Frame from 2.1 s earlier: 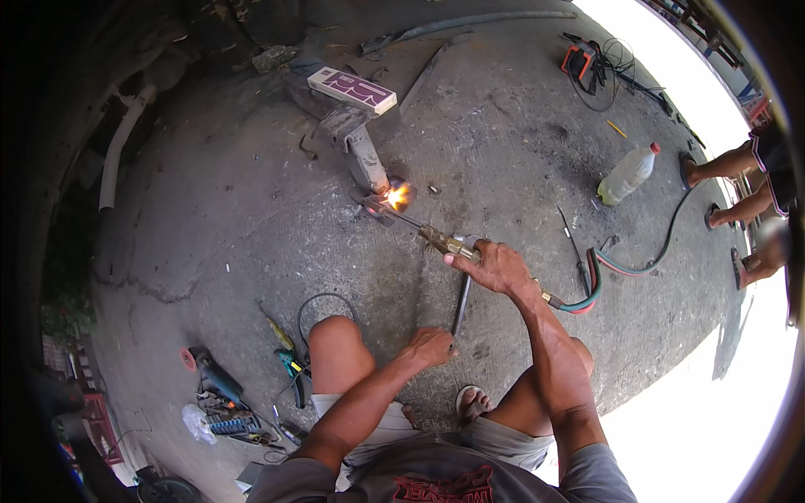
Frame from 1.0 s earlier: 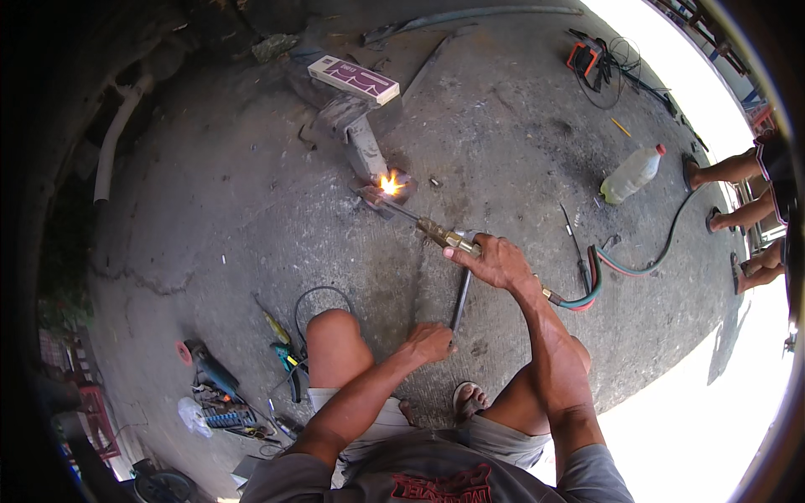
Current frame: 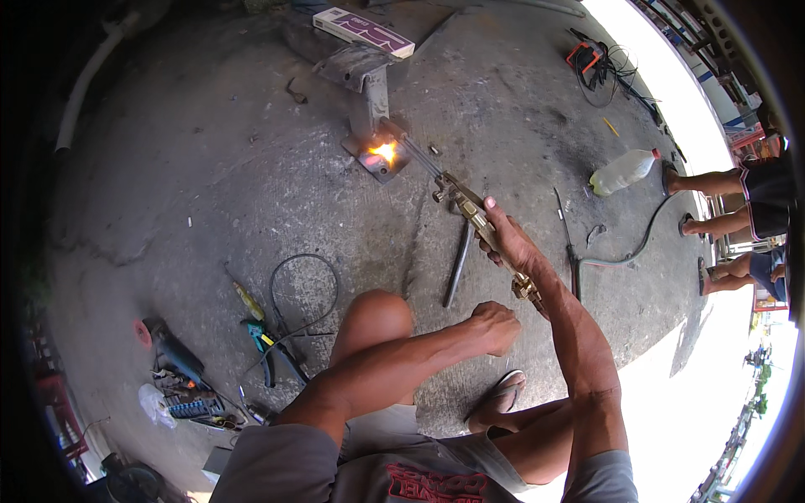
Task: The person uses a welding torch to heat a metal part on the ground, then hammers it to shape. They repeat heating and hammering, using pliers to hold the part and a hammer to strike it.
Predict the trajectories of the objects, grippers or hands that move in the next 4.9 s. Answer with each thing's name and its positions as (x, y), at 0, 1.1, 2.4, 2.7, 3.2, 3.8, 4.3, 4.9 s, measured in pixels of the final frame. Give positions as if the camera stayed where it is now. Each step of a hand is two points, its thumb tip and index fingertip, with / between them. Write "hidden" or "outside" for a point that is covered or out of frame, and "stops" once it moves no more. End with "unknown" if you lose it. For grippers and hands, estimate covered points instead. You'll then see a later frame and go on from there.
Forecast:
brass gas torch with hoses: (470, 210) (459, 224) (457, 229) (456, 233) (456, 226) (457, 216) stops
left hand: (497, 340)/(495, 335) (494, 421)/(466, 424) (480, 359)/(458, 352) (482, 360)/(460, 355) (478, 362)/(459, 358) (475, 364)/(460, 361) (468, 366)/(462, 368) (480, 368)/(461, 363)
right hand: (493, 196)/(484, 239) (477, 209)/(457, 243) (475, 216)/(456, 252) (474, 220)/(454, 256) (474, 215)/(454, 250) (474, 205)/(454, 240) (467, 202)/(443, 237) (474, 205)/(452, 240)

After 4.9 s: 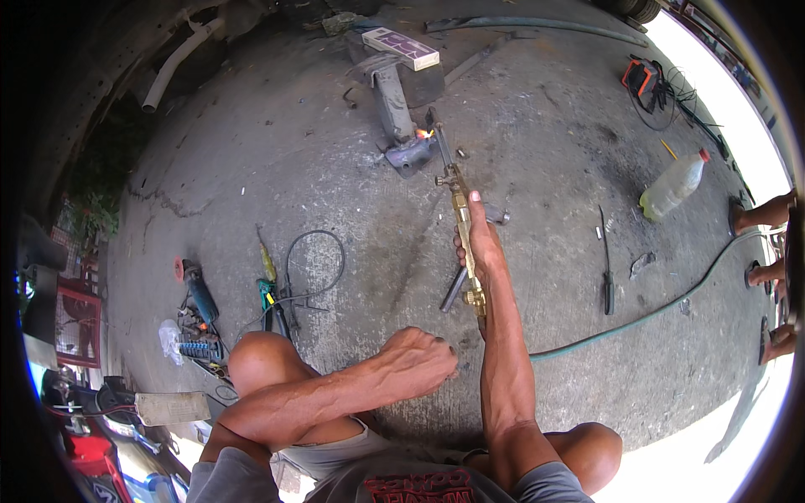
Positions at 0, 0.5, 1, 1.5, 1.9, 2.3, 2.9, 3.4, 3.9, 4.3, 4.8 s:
left hand: (451, 378)/(431, 366) (446, 378)/(430, 370) (437, 374)/(431, 372) (440, 380)/(435, 380) (439, 379)/(433, 378) (438, 376)/(432, 377) (445, 389)/(440, 382) (443, 389)/(438, 386) (445, 389)/(439, 387) (444, 387)/(438, 386) (441, 394)/(440, 386)

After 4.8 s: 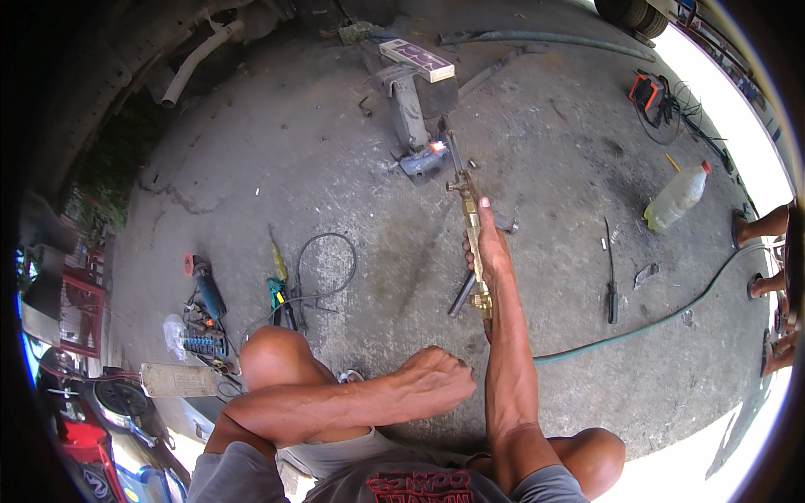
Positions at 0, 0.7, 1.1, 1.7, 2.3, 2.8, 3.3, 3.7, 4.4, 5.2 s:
brass gas torch with hoses: (469, 210) (469, 218) (463, 227) (463, 227) (452, 230) (436, 230) (427, 238) (433, 239) (439, 238) (426, 232)
right hand: (487, 200)/(470, 238) (485, 209)/(468, 245) (477, 217)/(457, 255) (479, 218)/(459, 256) (467, 220)/(452, 259) (434, 234)/(449, 259) (416, 242)/(441, 260) (420, 245)/(448, 263) (426, 242)/(452, 264) (410, 239)/(440, 258)

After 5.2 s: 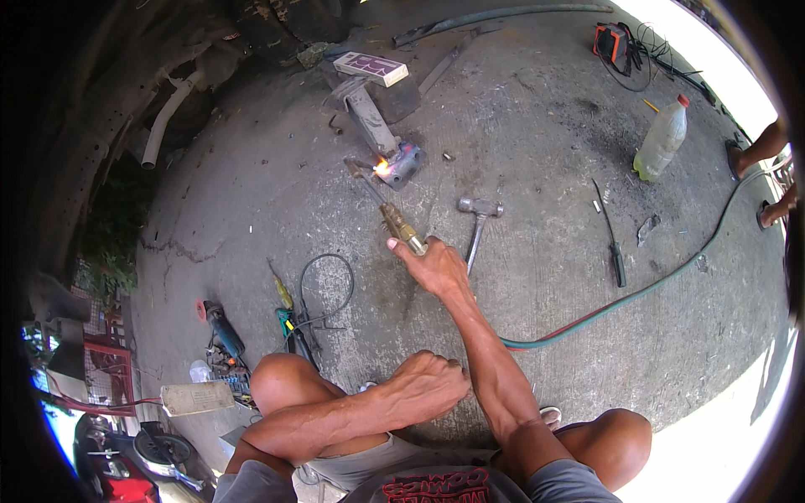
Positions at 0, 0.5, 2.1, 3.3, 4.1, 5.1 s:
brass gas torch with hoses: (407, 235) (421, 236) (429, 230) (423, 234) (441, 212) (437, 220)
left hand: (451, 391)/(446, 389) (452, 394)/(447, 390) (455, 392)/(449, 388) (452, 393)/(449, 389) (457, 396)/(448, 387) (447, 298)/(444, 306)
right hand: (391, 246)/(429, 257) (404, 244)/(441, 258) (412, 239)/(448, 254) (407, 242)/(444, 257) (448, 201)/(448, 240) (451, 208)/(445, 251)

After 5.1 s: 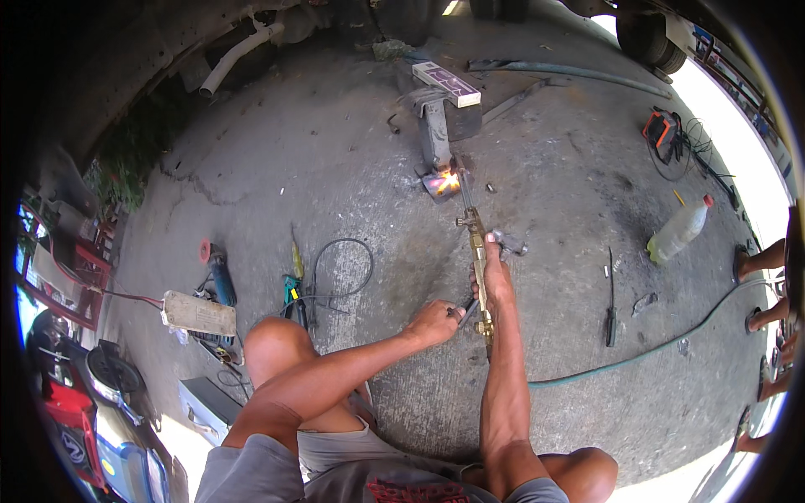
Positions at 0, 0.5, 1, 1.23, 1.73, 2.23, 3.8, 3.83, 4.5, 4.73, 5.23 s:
brass gas torch with hoses: (477, 241) (476, 251) (508, 243) (536, 243) (562, 256) (608, 287) (595, 238) stops
ball-peen hammer: (473, 303) (473, 303) (473, 303) (473, 303) (473, 303) (473, 303) (499, 271) (501, 274) (520, 248) (522, 234) (516, 231)
grey metal bracket with end plates: (435, 133) (435, 133) (435, 133) (435, 133) (435, 133) (435, 133) (443, 146) (446, 146) (404, 162) (393, 171) (391, 179)
left hand: (466, 312)/(459, 319) (464, 311)/(467, 319) (483, 315)/(485, 322) (503, 310)/(507, 313) (580, 198)/(552, 201) (604, 314)/(581, 292) (457, 98)/(442, 90) (457, 97)/(443, 90) (388, 109)/(364, 115) (368, 120)/(342, 130) (354, 134)/(342, 156)
right hand: (497, 235)/(477, 271) (483, 234)/(469, 276) (526, 229)/(492, 258) (562, 228)/(520, 250) (606, 255)/(554, 256) (633, 287)/(590, 274) (483, 317)/(498, 328) (476, 320)/(492, 330) (512, 298)/(513, 304) (523, 285)/(522, 292) (516, 270)/(512, 277)

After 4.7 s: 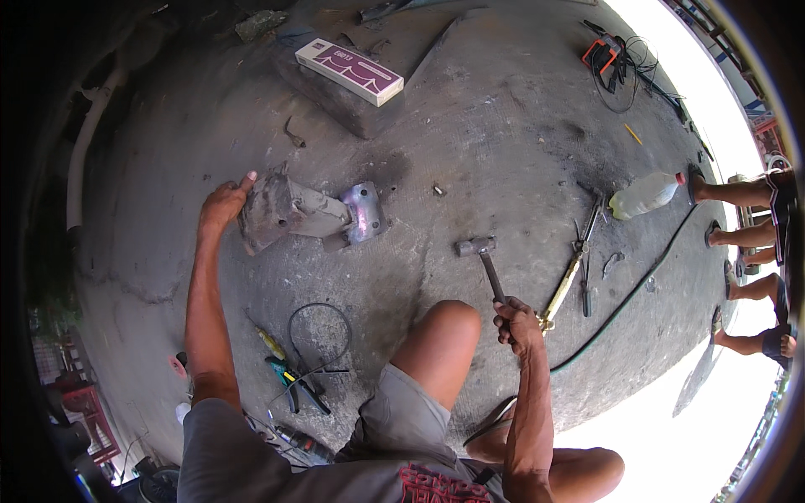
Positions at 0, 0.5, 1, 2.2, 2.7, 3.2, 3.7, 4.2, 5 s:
ball-peen hammer: (493, 279) (487, 279) (460, 288) (570, 382) (426, 261) (658, 212) (588, 155) (445, 254) (450, 247)
grey metal bracket with end plates: (311, 211) (313, 227) (312, 234) (323, 230) (341, 215) (336, 220) (358, 216) (365, 211) (383, 205)
left hand: (256, 172)/(230, 187) (250, 208)/(247, 224) (252, 221)/(245, 233) (249, 192)/(257, 212) (279, 167)/(286, 194) (267, 179)/(258, 206) (288, 174)/(274, 199) (297, 163)/(275, 192) (337, 160)/(319, 180)
right hand: (497, 304)/(496, 306) (486, 290)/(483, 294) (449, 312)/(454, 305) (533, 273)/(503, 233) (446, 282)/(454, 290) (577, 135)/(537, 125) (579, 187)/(554, 205) (437, 277)/(439, 284) (448, 267)/(455, 275)

